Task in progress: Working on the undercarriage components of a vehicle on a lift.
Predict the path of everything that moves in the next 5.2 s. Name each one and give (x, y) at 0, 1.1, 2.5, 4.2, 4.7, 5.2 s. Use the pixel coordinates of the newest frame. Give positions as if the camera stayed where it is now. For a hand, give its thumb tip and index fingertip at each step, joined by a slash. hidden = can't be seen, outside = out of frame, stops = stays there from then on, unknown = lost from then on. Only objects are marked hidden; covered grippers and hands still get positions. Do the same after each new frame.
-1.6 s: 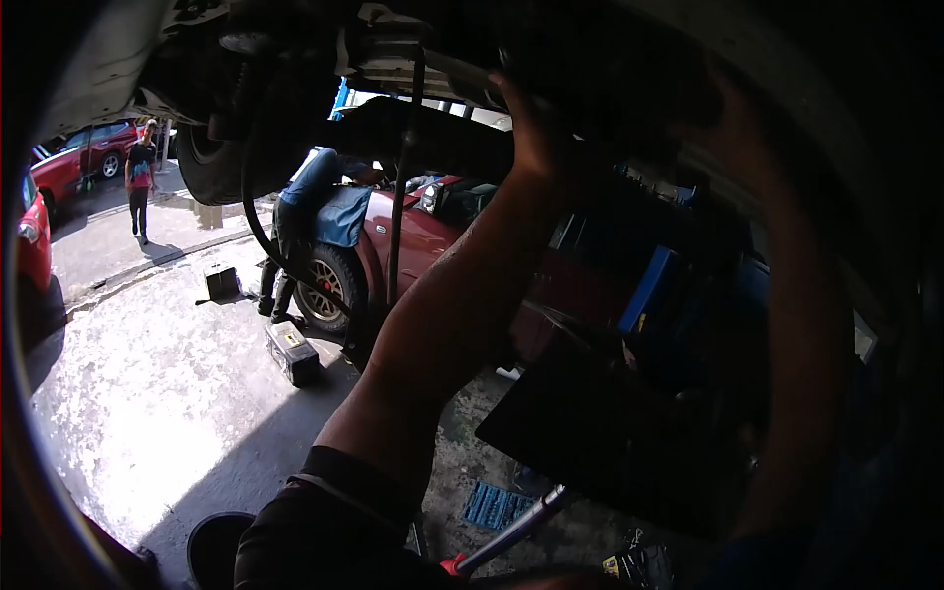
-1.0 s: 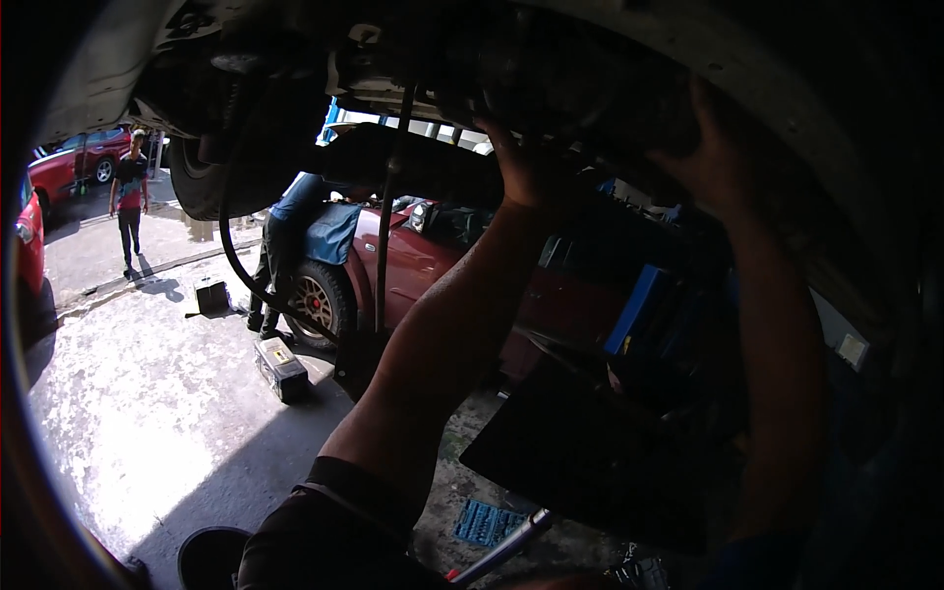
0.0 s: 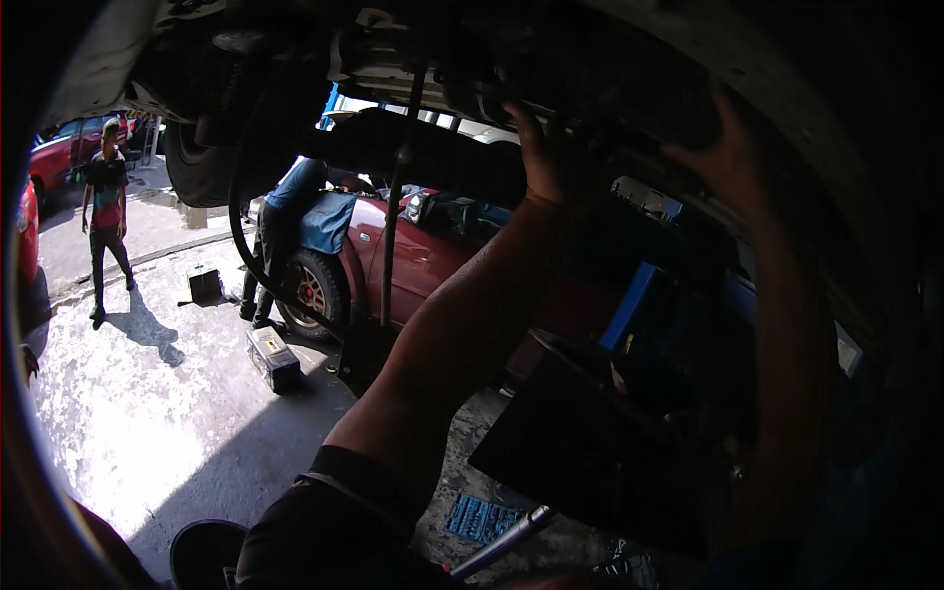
grey metal gearbox housing: (612, 83) (628, 100) (600, 104) (635, 118) (637, 96) (637, 97)
left hand: (504, 107)/(583, 93) (507, 92)/(568, 79) (495, 106)/(548, 79) (555, 79)/(580, 71) (558, 71)/(600, 63) (576, 73)/(601, 77)
right hand: (671, 147)/(711, 74) (678, 156)/(710, 80) (664, 165)/(690, 96) (700, 192)/(690, 195) (696, 128)/(674, 119) (698, 132)/(681, 106)

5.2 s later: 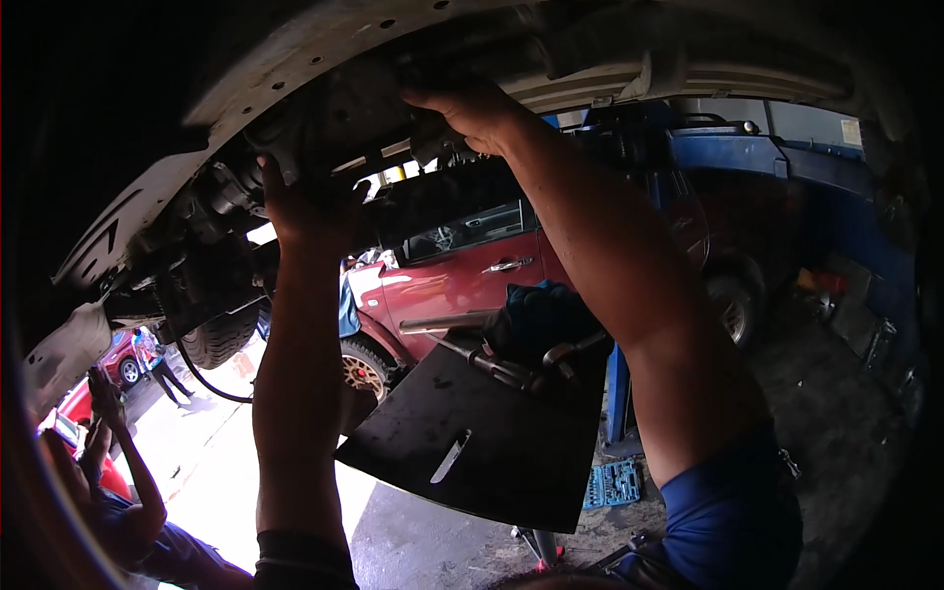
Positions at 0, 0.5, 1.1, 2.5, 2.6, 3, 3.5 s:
grey metal gearbox housing: (339, 115) (328, 116) (326, 121) (321, 115) (331, 108) (335, 107) (317, 122)
left hand: (284, 154)/(314, 125) (264, 154)/(307, 144) (283, 144)/(317, 130) (290, 149)/(312, 135) (332, 171)/(325, 153) (340, 171)/(323, 139) (277, 152)/(293, 151)
right hand: (391, 93)/(398, 69) (381, 96)/(379, 81) (400, 139)/(388, 107) (398, 102)/(390, 81) (407, 92)/(400, 67) (398, 93)/(400, 63) (394, 92)/(387, 78)

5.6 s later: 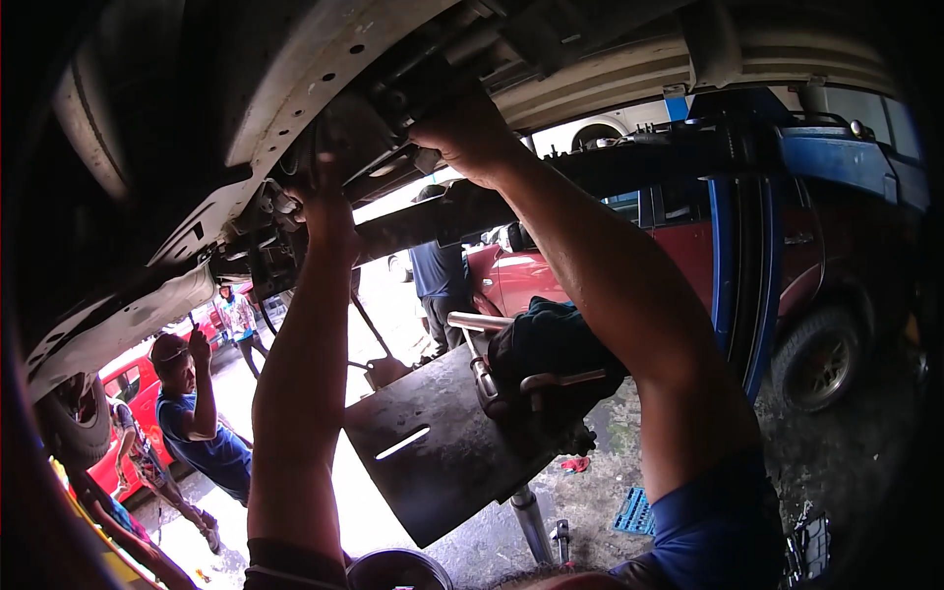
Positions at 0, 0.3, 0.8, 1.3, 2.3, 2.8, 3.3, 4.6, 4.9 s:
grey metal gearbox housing: (354, 130) (334, 121) (345, 117) (373, 112) (371, 119) stops
left hand: (307, 165)/(309, 164) (356, 141)/(291, 140) (359, 138)/(331, 120) (376, 127)/(347, 113) (372, 155)/(328, 121) (348, 165)/(320, 138) (351, 164)/(310, 128) (339, 167)/(316, 131) (341, 170)/(321, 134)
right hand: (402, 129)/(396, 106) (404, 120)/(399, 104) (405, 118)/(393, 102) (436, 112)/(422, 99) (445, 104)/(433, 77) (455, 105)/(445, 79) (444, 97)/(434, 67) (414, 78)/(430, 64) (414, 76)/(424, 66)

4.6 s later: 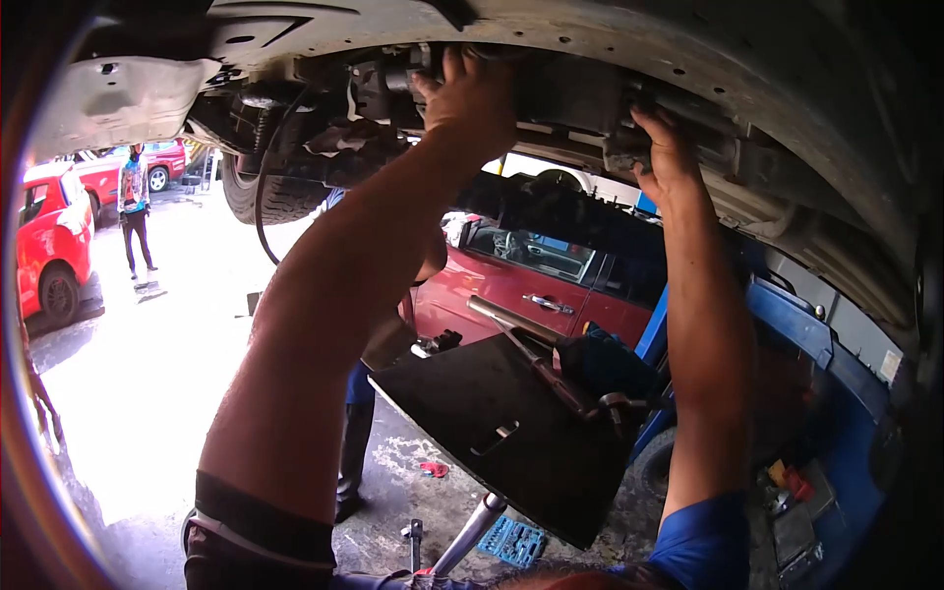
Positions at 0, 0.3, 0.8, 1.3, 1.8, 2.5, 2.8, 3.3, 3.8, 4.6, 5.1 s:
grey metal gearbox housing: (558, 91) (556, 93) (556, 97) (562, 92) (557, 91) (552, 91) (567, 93) (550, 86) (553, 85) (506, 92) (510, 75)
left hand: (498, 104)/(502, 55) (497, 108)/(498, 61) (509, 117)/(498, 61) (513, 108)/(500, 56) (506, 103)/(502, 49) (521, 128)/(501, 61) (457, 115)/(476, 136) (432, 82)/(467, 85) (432, 87)/(454, 80) (435, 110)/(461, 93) (447, 115)/(481, 88)
right hand: (634, 104)/(638, 100) (636, 103)/(635, 98) (641, 109)/(639, 99) (643, 102)/(635, 93) (641, 127)/(636, 108) (626, 107)/(641, 104) (639, 115)/(648, 116) (637, 111)/(635, 118) (636, 109)/(634, 120) (489, 128)/(494, 49) (501, 96)/(537, 13)

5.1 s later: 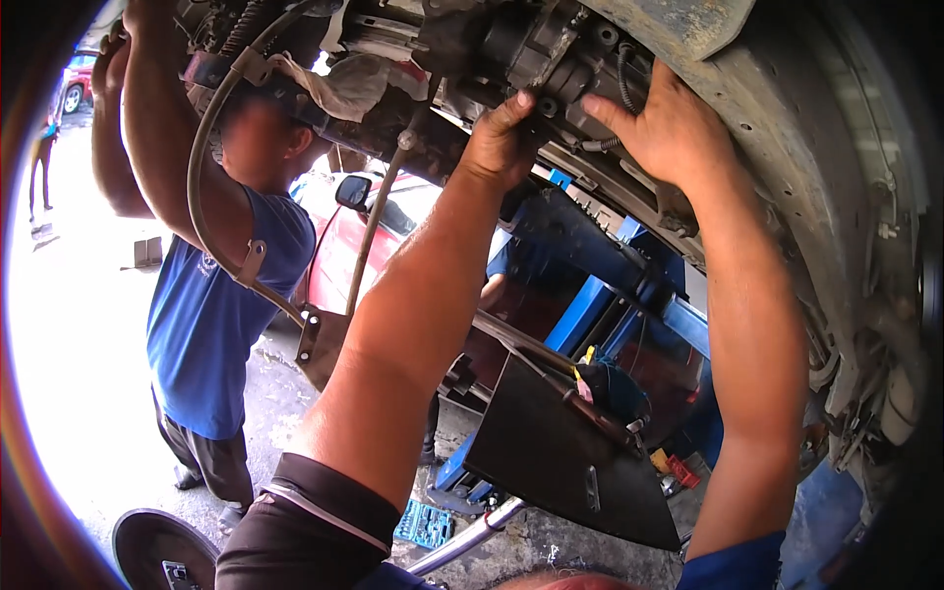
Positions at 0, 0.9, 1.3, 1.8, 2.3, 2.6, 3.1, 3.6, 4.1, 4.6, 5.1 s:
grey metal gearbox housing: (612, 86) (610, 82) (609, 100) (614, 110) (614, 111) (625, 119) (619, 113) (646, 122) (632, 126) (625, 113) (659, 140)
left hand: (523, 94)/(552, 75) (519, 87)/(549, 67) (517, 87)/(544, 66) (524, 92)/(550, 70) (531, 86)/(547, 73) (527, 87)/(548, 74) (524, 85)/(544, 78) (527, 79)/(540, 79) (509, 69)/(521, 74) (539, 130)/(480, 100) (632, 235)/(695, 163)
right hand: (597, 103)/(668, 44) (568, 93)/(629, 22) (565, 93)/(626, 16) (585, 114)/(624, 53) (591, 102)/(643, 54) (595, 92)/(645, 20) (598, 91)/(651, 29) (706, 258)/(718, 260) (694, 209)/(691, 186) (698, 191)/(676, 171) (699, 195)/(690, 172)

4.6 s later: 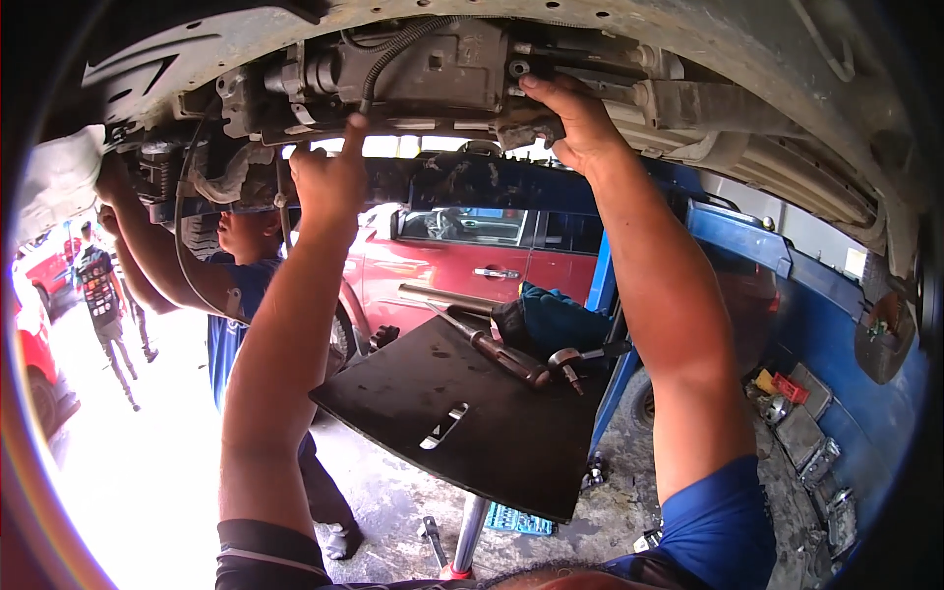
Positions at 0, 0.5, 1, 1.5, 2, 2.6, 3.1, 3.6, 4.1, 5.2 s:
grey metal gearbox housing: (420, 68) (447, 69) (438, 71) (443, 78) hidden hidden hidden hidden hidden hidden
small metal bolt: hidden hidden hidden hidden hidden hidden hidden (404, 580) hidden (363, 540)
left hand: (367, 127)/(327, 131) (501, 161)/(505, 60) (491, 162)/(506, 67) (309, 313)/(288, 250) outside outside outside outside (419, 585)/(414, 579) (366, 546)/(364, 540)

